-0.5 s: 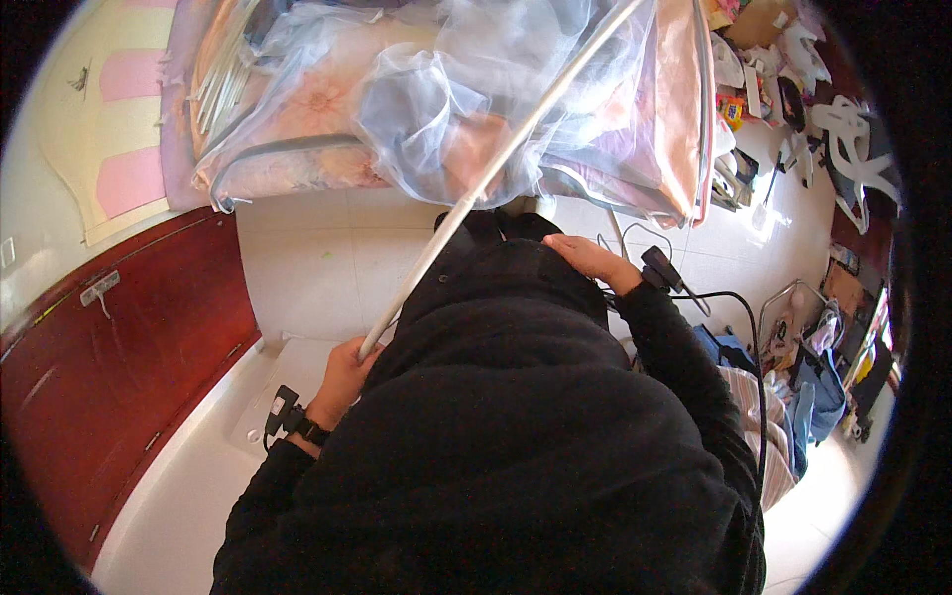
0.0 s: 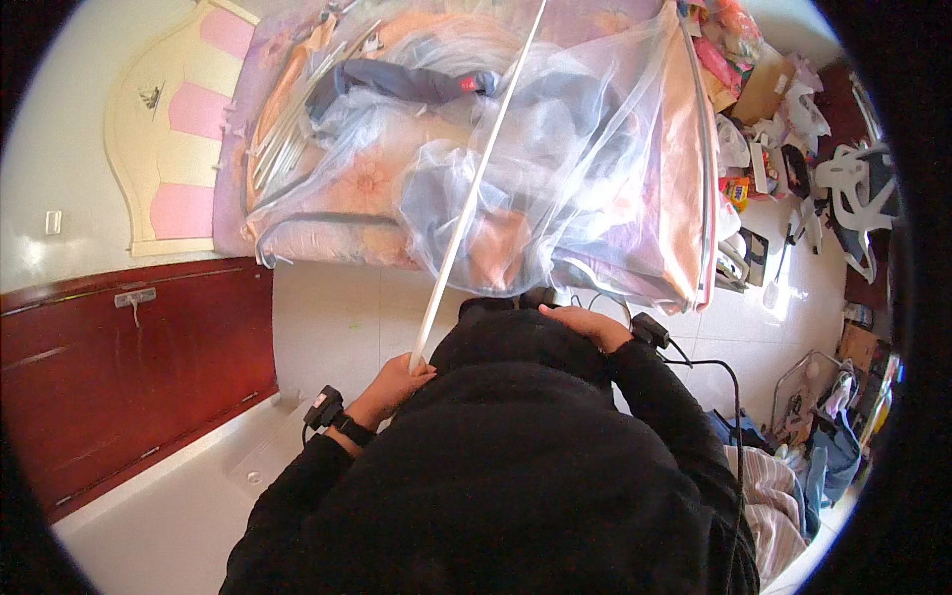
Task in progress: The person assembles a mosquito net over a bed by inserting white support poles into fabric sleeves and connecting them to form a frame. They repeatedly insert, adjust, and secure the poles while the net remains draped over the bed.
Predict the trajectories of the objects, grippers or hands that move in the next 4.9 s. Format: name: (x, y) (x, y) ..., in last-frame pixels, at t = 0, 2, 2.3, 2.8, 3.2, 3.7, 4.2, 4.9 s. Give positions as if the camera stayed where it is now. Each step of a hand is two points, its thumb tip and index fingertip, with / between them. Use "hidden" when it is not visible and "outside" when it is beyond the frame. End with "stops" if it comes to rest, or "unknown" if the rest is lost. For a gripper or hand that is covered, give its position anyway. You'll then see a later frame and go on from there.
long white support pole: (491, 149) (788, 164) (781, 160) (743, 180) (727, 194) (556, 165) (818, 221) (748, 198)
left hand: (435, 373)/(421, 376) (481, 256)/(460, 250) (477, 266)/(463, 259) (439, 239)/(408, 229) (422, 234)/(397, 224) (393, 187)/(349, 190) (392, 234)/(374, 232) (386, 222)/(380, 220)

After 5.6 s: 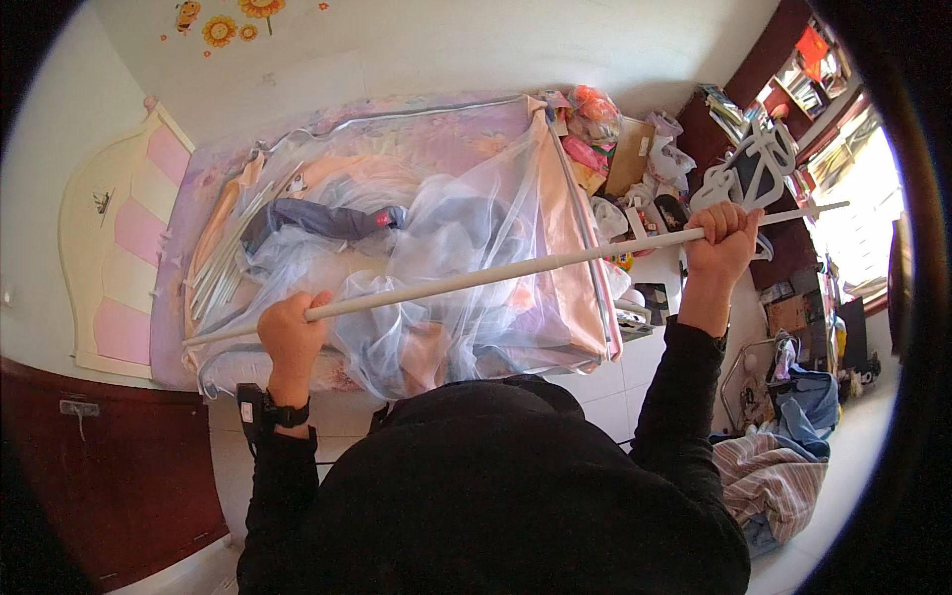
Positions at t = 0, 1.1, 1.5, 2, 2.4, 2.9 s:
long white support pole: (521, 268) (524, 290) (477, 335) (490, 341) (507, 328) (551, 306)
left hand: (320, 302)/(309, 318) (478, 324)/(465, 319) (501, 338)/(483, 342) (503, 343)/(486, 357) (497, 345)/(477, 359) (484, 353)/(463, 374)
right hand: (762, 209)/(739, 227) (661, 217)/(644, 193) (655, 223)/(643, 221) (674, 209)/(657, 215) (684, 208)/(663, 212) (691, 213)/(673, 222)

